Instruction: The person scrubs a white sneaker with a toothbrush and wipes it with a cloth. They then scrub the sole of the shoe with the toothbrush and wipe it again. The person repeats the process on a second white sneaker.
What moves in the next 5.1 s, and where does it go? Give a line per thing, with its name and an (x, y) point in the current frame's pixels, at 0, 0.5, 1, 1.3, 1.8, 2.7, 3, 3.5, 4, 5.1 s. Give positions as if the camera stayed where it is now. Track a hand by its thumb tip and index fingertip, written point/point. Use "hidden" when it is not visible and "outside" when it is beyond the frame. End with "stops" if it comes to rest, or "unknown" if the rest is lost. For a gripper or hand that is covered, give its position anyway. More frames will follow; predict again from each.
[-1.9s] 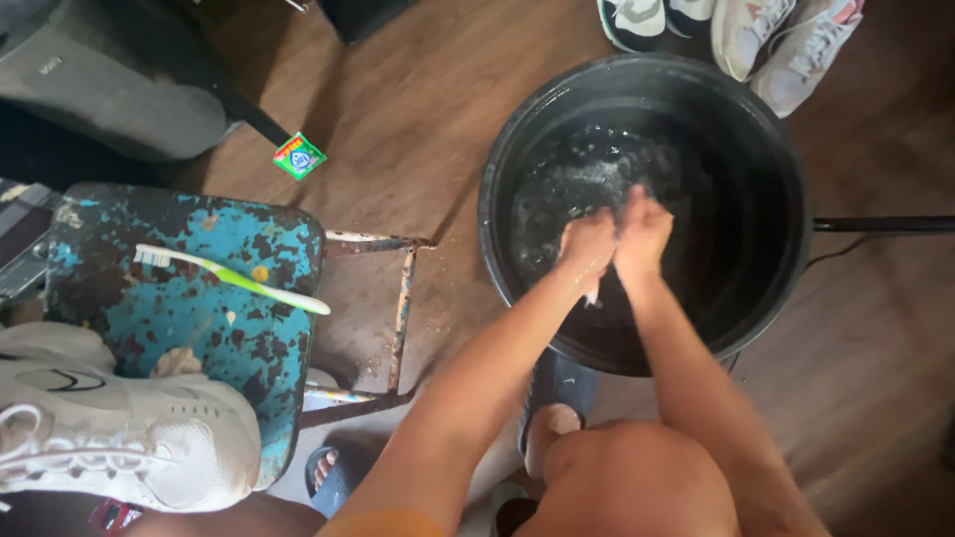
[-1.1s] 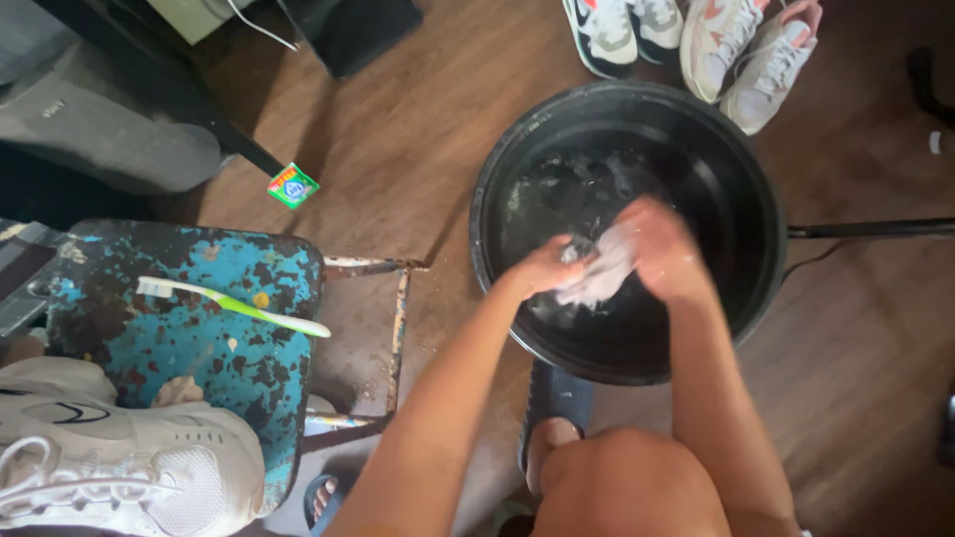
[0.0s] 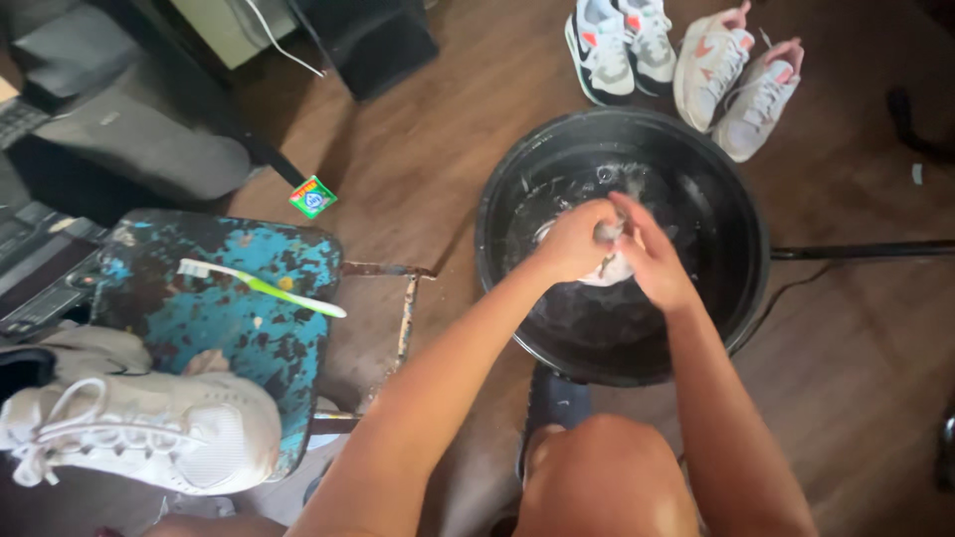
white cloth: (609, 257) (625, 239) (625, 240) (632, 224) (614, 226) (383, 414) (316, 383) (278, 409) (247, 449) (270, 442)
white sneaker with black swoosh: (134, 418) (134, 418) (134, 418) (134, 418) (134, 418) (134, 418) (134, 418) (158, 416) (184, 388) (178, 393)
left hand: (618, 237)/(611, 221) (570, 226)/(547, 204) (651, 238)/(648, 210) (643, 214)/(631, 230) (603, 211)/(601, 221) (253, 389)/(271, 308) (123, 412)/(57, 400) (185, 386)/(116, 362) (196, 374)/(143, 362) (190, 368)/(154, 370)
right hand: (611, 241)/(622, 195) (647, 223)/(652, 200) (663, 248)/(604, 222) (654, 213)/(644, 217) (624, 223)/(641, 209) (407, 315)/(387, 285) (290, 330)/(278, 281) (292, 432)/(304, 427) (282, 486)/(275, 469) (303, 449)/(295, 435)

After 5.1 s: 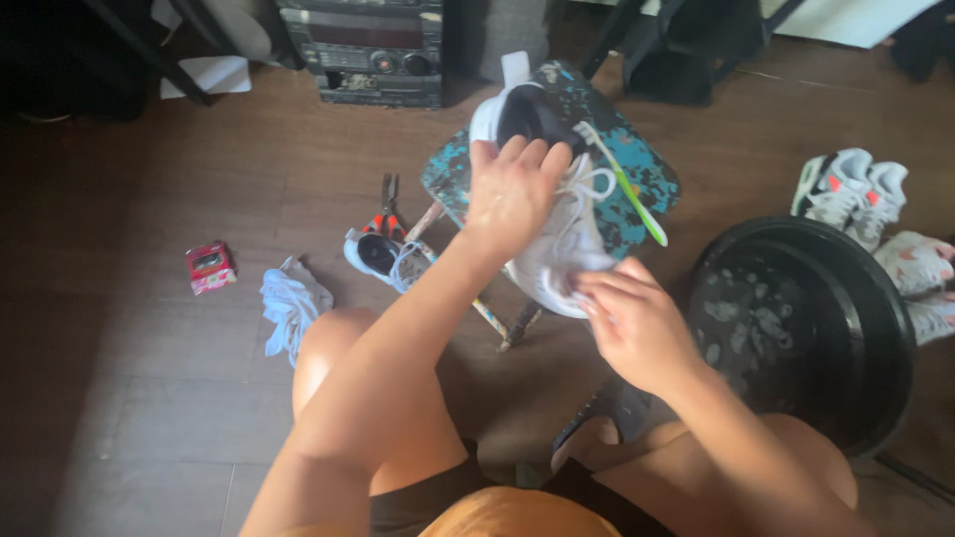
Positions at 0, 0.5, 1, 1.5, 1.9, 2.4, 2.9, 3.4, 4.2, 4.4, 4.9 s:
white cloth: (570, 276) (646, 224) (645, 209) (700, 186) (599, 216) (578, 190) (598, 166) (561, 199) (576, 210) (598, 189) (581, 212)
white sneaker with black swoosh: (540, 194) (537, 196) (552, 230) (534, 171) (510, 174) (509, 158) (535, 158) (514, 150) (501, 168) (519, 163) (510, 164)
left hand: (562, 187)/(560, 169) (550, 175)/(528, 175) (489, 231)/(535, 219) (535, 234)/(552, 223) (547, 233)/(551, 203) (524, 236)/(545, 217) (497, 207)/(541, 193) (494, 193)/(526, 184) (497, 196)/(532, 184) (487, 190)/(536, 166) (471, 180)/(517, 156)
right hand: (593, 300)/(590, 287) (658, 230)/(651, 217) (658, 203)/(654, 185) (727, 172)/(716, 133) (604, 142)/(605, 130) (581, 127)/(585, 116) (631, 101)/(643, 83) (562, 117)/(559, 93) (563, 120)/(576, 114) (625, 98)/(635, 95) (577, 128)/(586, 128)

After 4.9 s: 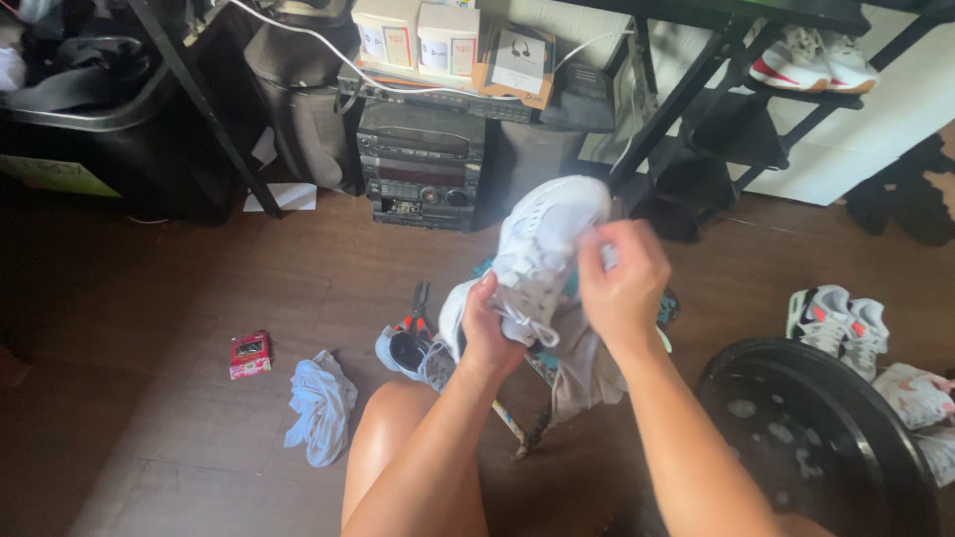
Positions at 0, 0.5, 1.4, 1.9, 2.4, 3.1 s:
white cloth: (585, 306) (578, 301) (578, 291) (564, 292) (518, 293) (603, 285)
white sneaker with black swoosh: (525, 268) (507, 281) (498, 308) (486, 319) (492, 310) (494, 312)
left hand: (494, 279)/(530, 262) (546, 309)/(559, 299) (561, 328)/(560, 316) (552, 340)/(550, 324) (564, 333)/(565, 317) (554, 347)/(554, 330)
right hand: (580, 244)/(587, 245) (583, 251)/(587, 239) (583, 266)/(571, 248) (566, 257)/(566, 251) (555, 283)/(545, 271) (622, 253)/(624, 239)

